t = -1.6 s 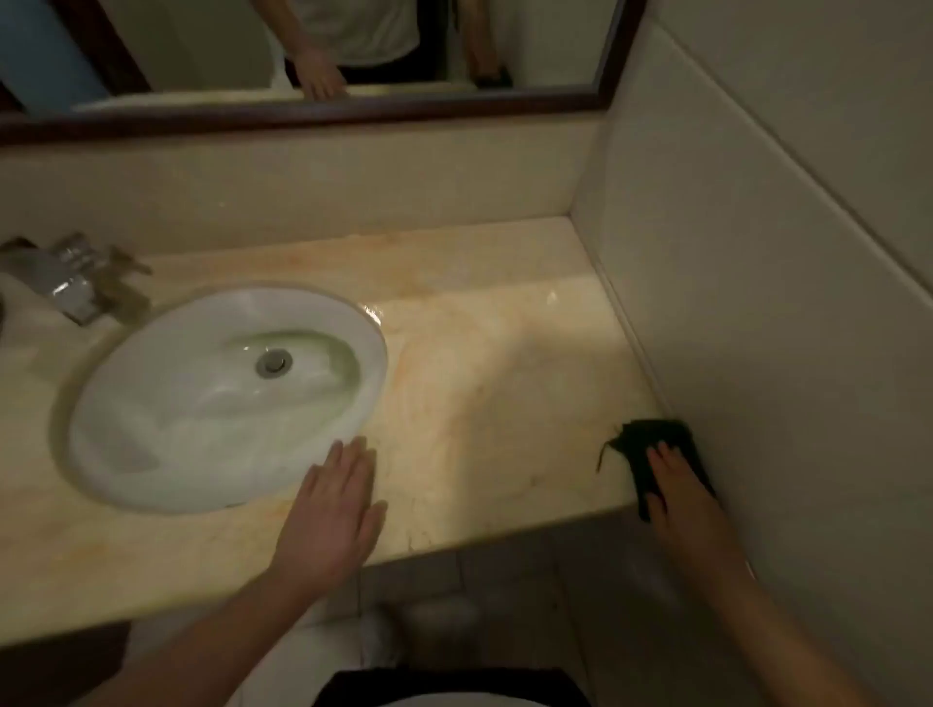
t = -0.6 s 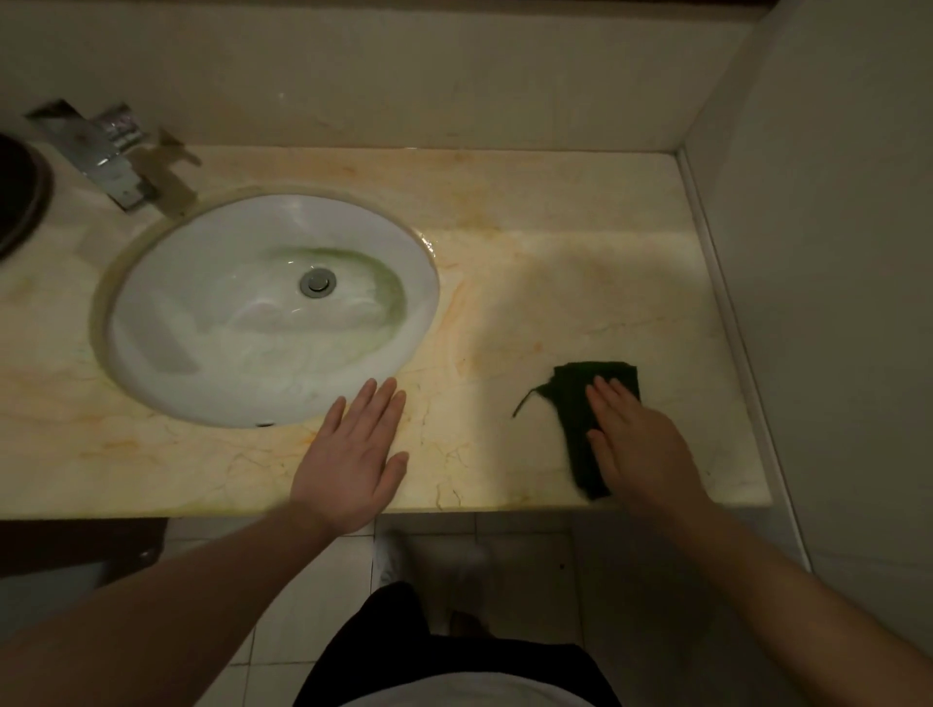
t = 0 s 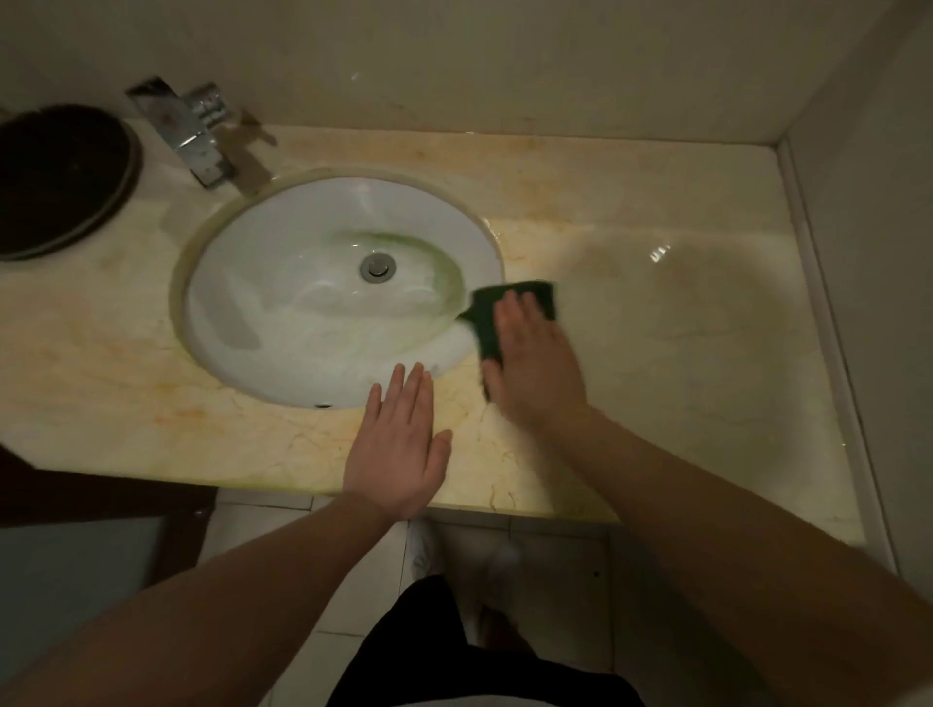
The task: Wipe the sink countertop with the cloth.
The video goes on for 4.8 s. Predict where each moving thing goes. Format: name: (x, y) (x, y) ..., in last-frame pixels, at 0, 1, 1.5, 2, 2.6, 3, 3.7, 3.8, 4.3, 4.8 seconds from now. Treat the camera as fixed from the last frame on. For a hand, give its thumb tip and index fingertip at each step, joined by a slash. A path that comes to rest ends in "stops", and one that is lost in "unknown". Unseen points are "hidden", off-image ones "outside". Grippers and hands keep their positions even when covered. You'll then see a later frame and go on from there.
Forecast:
dark green cloth: (510, 324) (699, 437) (660, 457) (669, 287) (694, 309) (511, 270) (760, 273) (758, 235) (600, 257) (555, 220)
left hand: (443, 430)/(425, 375) (443, 429)/(420, 376) (524, 377)/(497, 327) (520, 376)/(499, 323) (523, 374)/(499, 323) (519, 374)/(493, 328) (546, 285)/(507, 248) (551, 289)/(512, 246) (549, 283)/(512, 251) (547, 273)/(511, 242)
right hand: (488, 359)/(505, 303) (681, 466)/(714, 416) (637, 486)/(668, 432) (638, 310)/(677, 274) (656, 330)/(697, 295) (500, 296)/(504, 250) (734, 293)/(769, 264) (741, 252)/(775, 228) (607, 285)/(599, 244) (544, 244)/(551, 205)

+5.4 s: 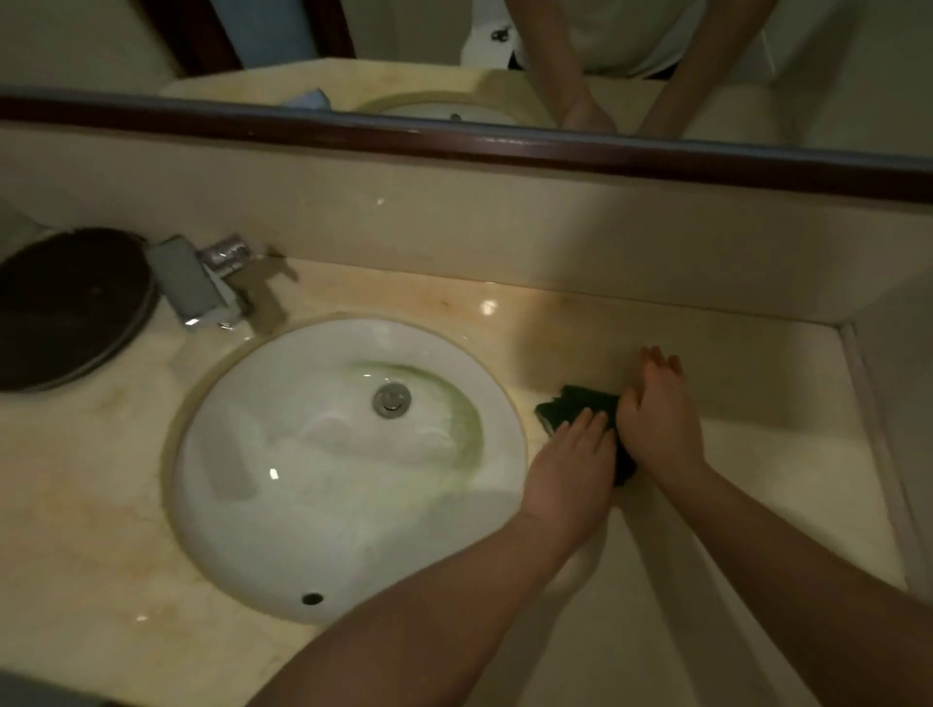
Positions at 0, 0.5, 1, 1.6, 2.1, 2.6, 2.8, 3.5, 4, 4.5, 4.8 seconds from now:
dark green cloth: (586, 423) (330, 279) (308, 278) (397, 294) (437, 290) (447, 291) (422, 286) (573, 313) (624, 324) (598, 337) (712, 348)
left hand: (605, 461)/(610, 413) (309, 302)/(314, 278) (321, 294)/(299, 263) (411, 323)/(389, 279) (462, 324)/(439, 281) (468, 321)/(442, 282) (453, 308)/(417, 283) (506, 309)/(484, 298) (511, 317)/(480, 294) stops
right hand: (642, 393)/(653, 353) (551, 361)/(599, 337) (549, 359)/(598, 333) (570, 368)/(611, 335) (598, 379)/(645, 343) (604, 375)/(646, 340) (603, 376)/(647, 342) (562, 325)/(573, 285) (610, 338)/(613, 310) (572, 359)/(583, 320) (684, 363)/(704, 333)

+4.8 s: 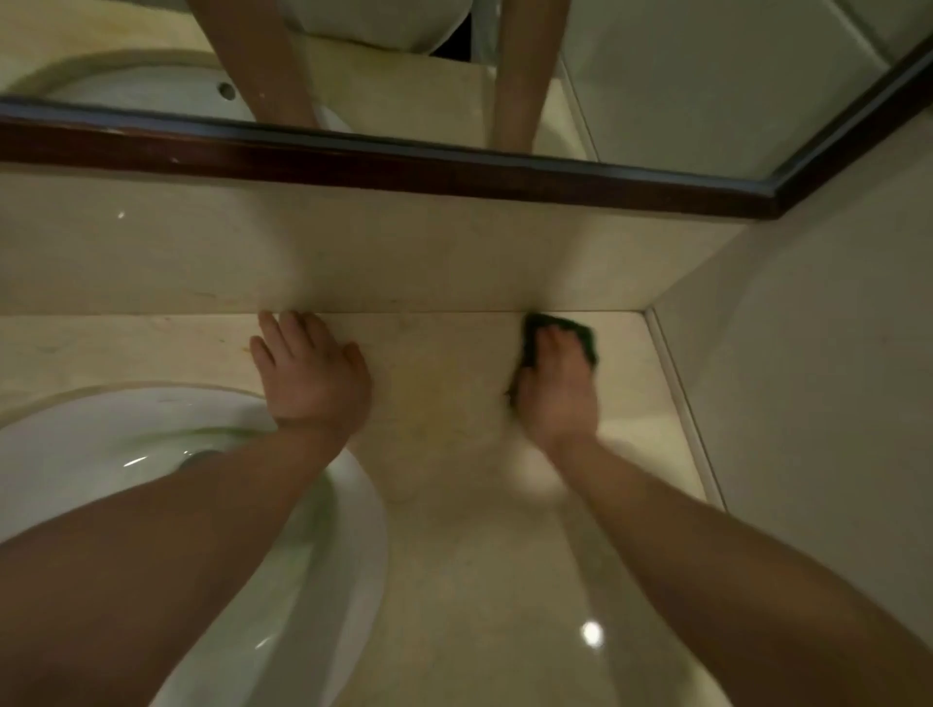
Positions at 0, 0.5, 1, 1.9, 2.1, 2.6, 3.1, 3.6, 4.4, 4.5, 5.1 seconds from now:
dark green cloth: (554, 354) (421, 430) (431, 360) (505, 629) outside outside outside outside outside outside outside
left hand: (342, 354)/(297, 330) (338, 353)/(299, 329) (346, 351)/(305, 330) (547, 692)/(506, 603) outside/(419, 696) outside outside outside outside outside outside
right hand: (532, 374)/(544, 339) (415, 472)/(402, 415) (406, 396)/(411, 350) (555, 545)/(568, 488) (475, 648)/(488, 567) outside outside outside outside outside outside

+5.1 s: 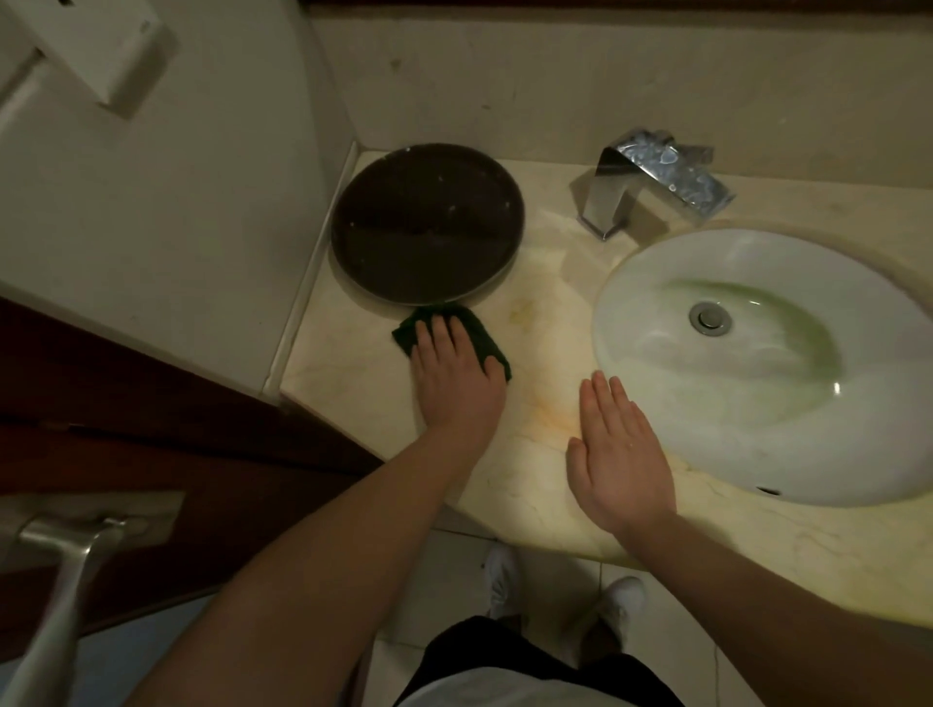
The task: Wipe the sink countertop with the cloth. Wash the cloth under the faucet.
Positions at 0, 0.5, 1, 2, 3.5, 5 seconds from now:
dark green cloth: (452, 341) (537, 358) (473, 352) (525, 375) (546, 278) (780, 388)
left hand: (487, 356)/(450, 317) (546, 366)/(540, 326) (423, 383)/(391, 345) (426, 384)/(393, 347) (429, 380)/(395, 343) (763, 365)/(776, 370)
right hand: (581, 439)/(593, 386) (590, 420)/(609, 372) (467, 363)/(478, 311) (517, 385)/(536, 336) (532, 284)/(553, 244) (822, 357)/(797, 317)

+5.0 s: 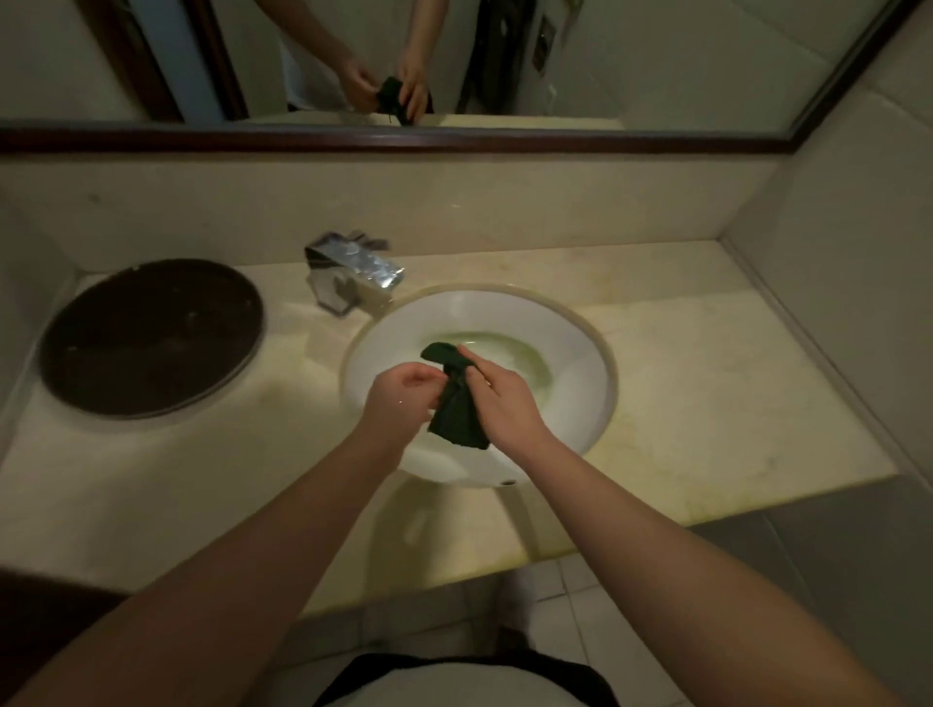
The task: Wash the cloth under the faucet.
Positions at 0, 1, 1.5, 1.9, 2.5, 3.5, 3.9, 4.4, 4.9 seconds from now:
dark green cloth: (456, 398) (539, 324) (506, 305) (500, 277) (421, 339) (417, 333) (407, 335) (406, 323) (412, 332)
left hand: (439, 384)/(448, 386) (526, 310)/(513, 294) (489, 280)/(486, 276) (510, 295)/(500, 273) (403, 331)/(405, 311) (393, 304)/(400, 314) (392, 292)/(396, 301) unknown
right hand: (471, 369)/(455, 345) (520, 271)/(527, 277) (512, 270)/(519, 285) (504, 228)/(494, 234) (448, 341)/(450, 333) (384, 238)/(381, 234) (396, 305)/(385, 319) (401, 319)/(395, 320) (417, 319)/(409, 332)

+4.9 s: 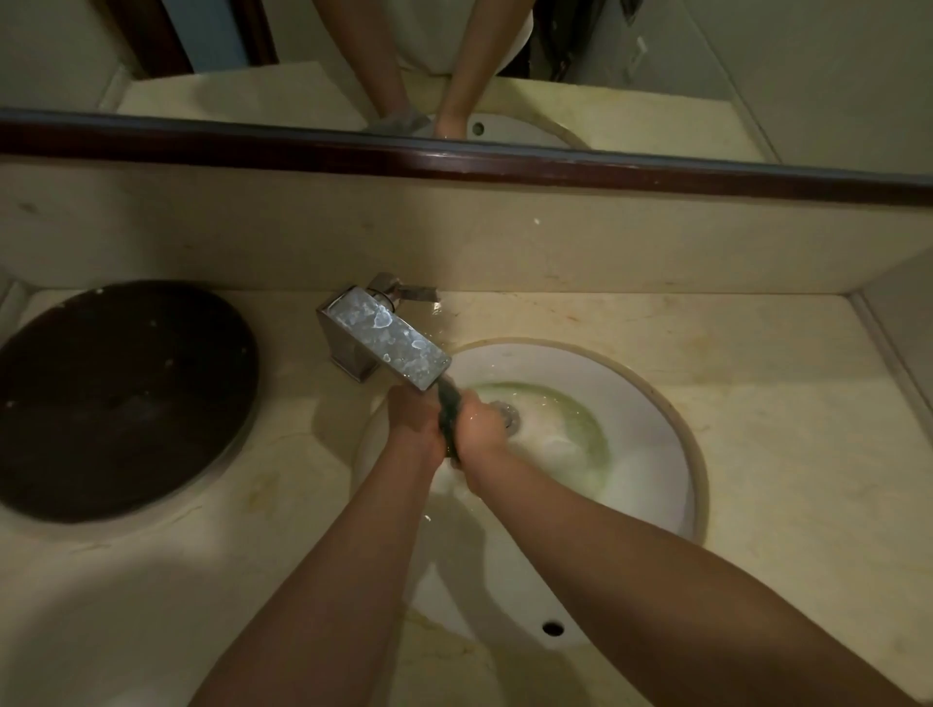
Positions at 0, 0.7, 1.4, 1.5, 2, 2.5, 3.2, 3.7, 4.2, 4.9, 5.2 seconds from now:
left hand: (442, 381)/(442, 380) (463, 381)/(451, 380) (445, 382)/(433, 380) (444, 388)/(433, 383) (424, 372)/(439, 370) (455, 381)/(448, 377) (406, 379)/(421, 374) (401, 359)/(421, 358) (429, 374)/(442, 367) (454, 359)/(445, 353) (431, 367)/(430, 364)
right hand: (456, 396)/(444, 415) (449, 381)/(434, 396) (457, 400)/(442, 399) (454, 398)/(446, 406) (475, 390)/(456, 404) (454, 393)/(440, 403) (415, 392)/(412, 400) (429, 388)/(426, 403) (466, 373)/(436, 394) (456, 356)/(427, 369) (432, 360)/(420, 374)

